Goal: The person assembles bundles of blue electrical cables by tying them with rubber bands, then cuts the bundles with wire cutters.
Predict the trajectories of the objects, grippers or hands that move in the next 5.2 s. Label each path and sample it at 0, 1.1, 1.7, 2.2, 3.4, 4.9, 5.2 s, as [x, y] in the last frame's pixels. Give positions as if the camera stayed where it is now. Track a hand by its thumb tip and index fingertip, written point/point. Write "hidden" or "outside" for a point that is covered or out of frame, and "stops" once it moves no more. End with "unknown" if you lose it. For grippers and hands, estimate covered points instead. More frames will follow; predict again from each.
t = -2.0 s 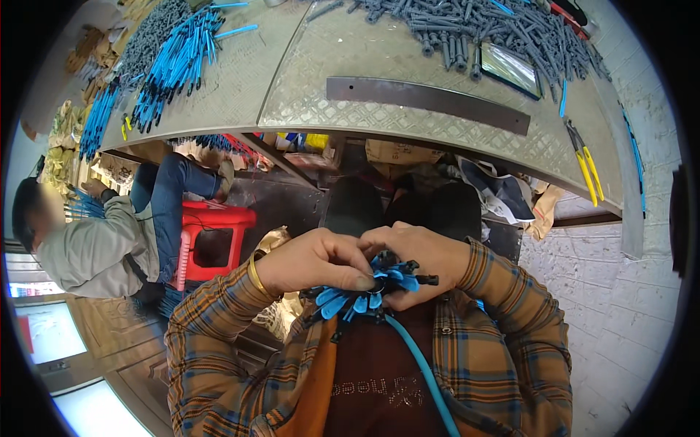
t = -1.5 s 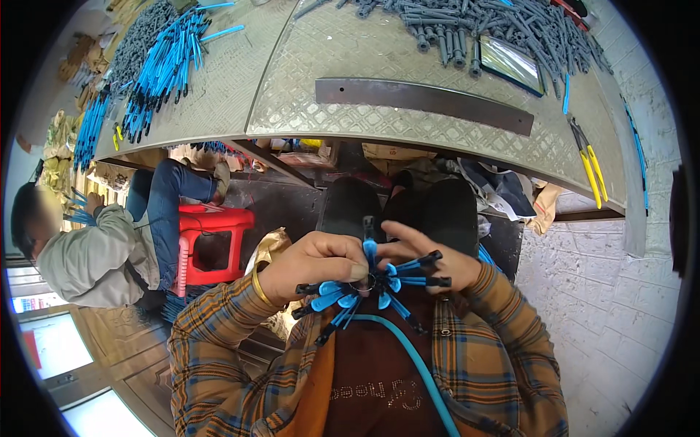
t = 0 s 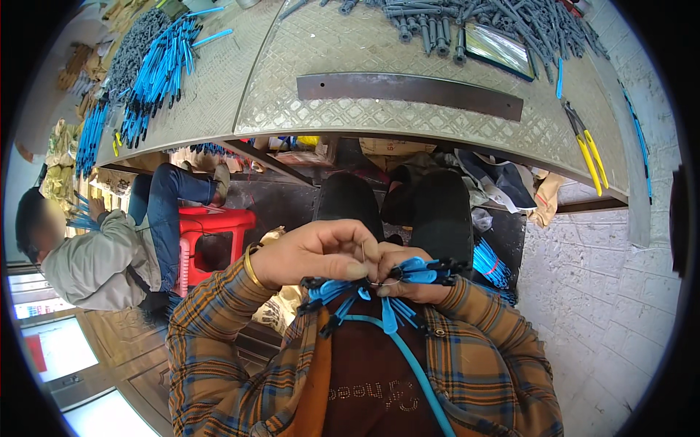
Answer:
bundle of blue ribs with black tips: [374, 291] [397, 268] [395, 269] [376, 280] [373, 298] [375, 296] [380, 296]
gray notched plastic tube: hidden hidden [375, 24] [378, 197] [368, 290] [369, 279] [371, 283]
left hand: [363, 266]/[375, 258] [381, 29]/[391, 19] [369, 34]/[372, 24] [359, 202]/[381, 182] [352, 298]/[372, 278] [367, 291]/[373, 264] [369, 298]/[378, 269]
right hand: [378, 296]/[380, 285] [396, 274]/[392, 267] [394, 277]/[388, 270] [384, 288]/[380, 280] [373, 297]/[375, 280] [372, 292]/[375, 278] [387, 289]/[384, 275]

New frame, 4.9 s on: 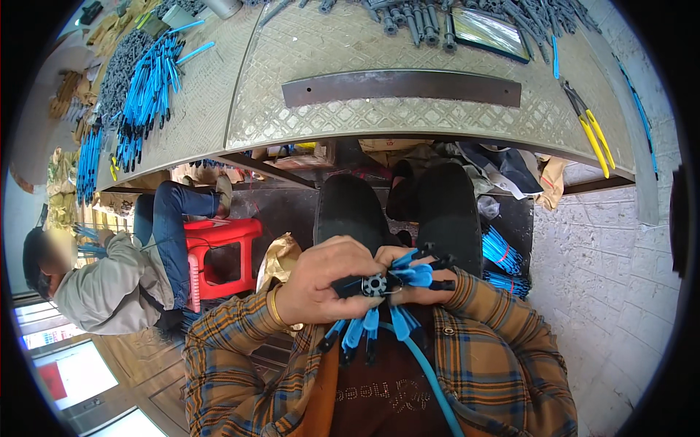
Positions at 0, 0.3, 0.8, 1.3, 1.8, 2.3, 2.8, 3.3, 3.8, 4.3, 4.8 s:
bundle of blue ribs with black tips: [383, 300] [387, 301] [385, 311] [379, 321] [380, 316] [401, 230] [330, 211] [355, 240] [349, 234] [357, 245] [340, 247]
gray notched plastic tube: [374, 285] [377, 289] [379, 299] [373, 315] [385, 312] [407, 230] [335, 219] [353, 240] [350, 232] [348, 246] [332, 250]
left hand: [373, 297]/[378, 269] [376, 304]/[383, 275] [371, 319]/[383, 284] [366, 330]/[377, 300] [367, 329]/[396, 250] [328, 222]/[317, 167] [337, 236]/[323, 205] [344, 257]/[341, 228] [352, 252]/[347, 220] [365, 256]/[359, 236] [357, 254]/[342, 236]
right hand: [380, 296]/[382, 281] [395, 293]/[391, 277] [387, 305]/[393, 284] [381, 317]/[386, 292] [393, 317]/[371, 293] [394, 255]/[385, 237] [334, 233]/[337, 208] [384, 244]/[370, 228] [363, 246]/[359, 236] [371, 253]/[365, 240] [366, 270]/[350, 238]

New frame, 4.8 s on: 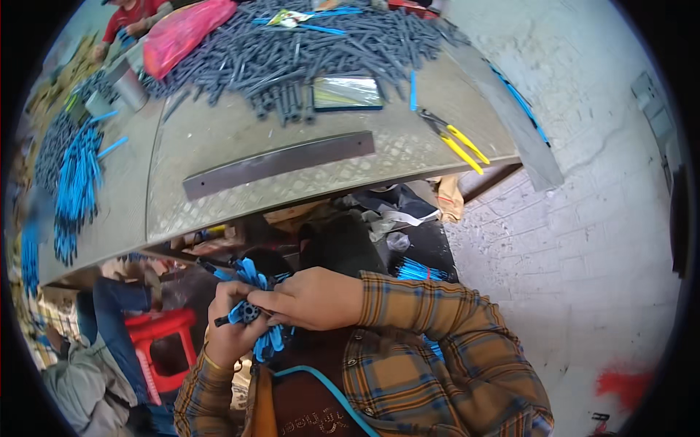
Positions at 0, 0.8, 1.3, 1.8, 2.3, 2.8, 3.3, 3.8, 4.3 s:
bundle of blue ribs with black tips: [254, 308] [264, 296] [261, 290] [255, 285] [264, 281] [262, 289] [263, 297] [259, 296] [267, 299]
gray notched plastic tube: [248, 312] [258, 299] [257, 295] [249, 294] [258, 290] [255, 296] [258, 303] [254, 299] [266, 304]
yellow-handled wire cutters: [451, 135] [451, 135] [451, 135] [438, 128] [373, 246] [303, 274] [313, 288] [320, 296] [329, 312]
left hand: [270, 311]/[254, 299] [274, 304]/[264, 294] [276, 304]/[264, 292] [276, 299]/[270, 290] [285, 304]/[280, 281] [285, 314]/[278, 278] [287, 325]/[280, 287] [285, 323]/[281, 285] [289, 324]/[287, 290]
right hand: [280, 322]/[258, 298] [289, 306]/[276, 294] [281, 298]/[273, 289] [432, 148]/[439, 133] [397, 255]/[384, 238] [344, 278]/[308, 266] [347, 297]/[322, 283] [351, 308]/[326, 298] [357, 321]/[325, 312]

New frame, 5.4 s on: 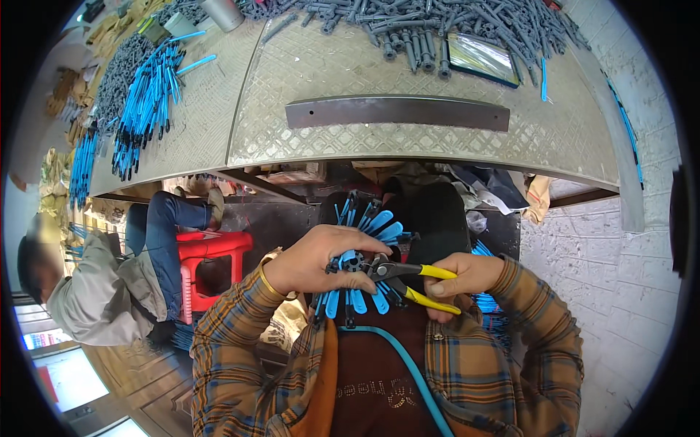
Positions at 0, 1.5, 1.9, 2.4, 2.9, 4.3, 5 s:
bundle of blue ribs with black tips: [358, 260] [348, 264] [358, 258] [304, 193] [194, 126] stops
yellow-handled wire cutters: [410, 280] [400, 292] [424, 277] [499, 216] [569, 136] [577, 127] [577, 127]
left hand: [371, 296]/[387, 253] [361, 300]/[382, 263] [373, 298]/[383, 262] [314, 230]/[311, 194] [185, 72]/[172, 62] [265, 94]/[263, 94] [223, 135]/[227, 137]
right hand: [431, 292]/[426, 300] [408, 301]/[403, 313] [429, 294]/[429, 287] [498, 235]/[504, 213] [567, 156]/[576, 156] [565, 137]/[571, 136] [624, 151]/[627, 150]

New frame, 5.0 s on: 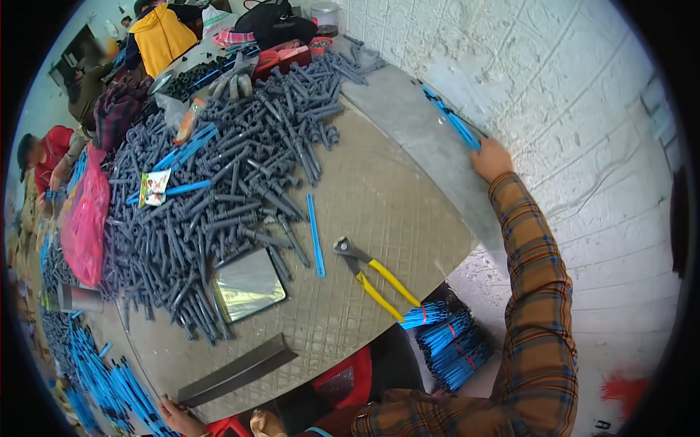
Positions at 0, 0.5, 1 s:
folding blue rib with black joints: [454, 120] [439, 161] [434, 177]
left hand: [162, 400]/[164, 396] [165, 385]/[171, 388] [148, 384]/[152, 384]
right hand: [478, 152]/[482, 143] [465, 183]/[469, 181] [468, 189]/[462, 193]

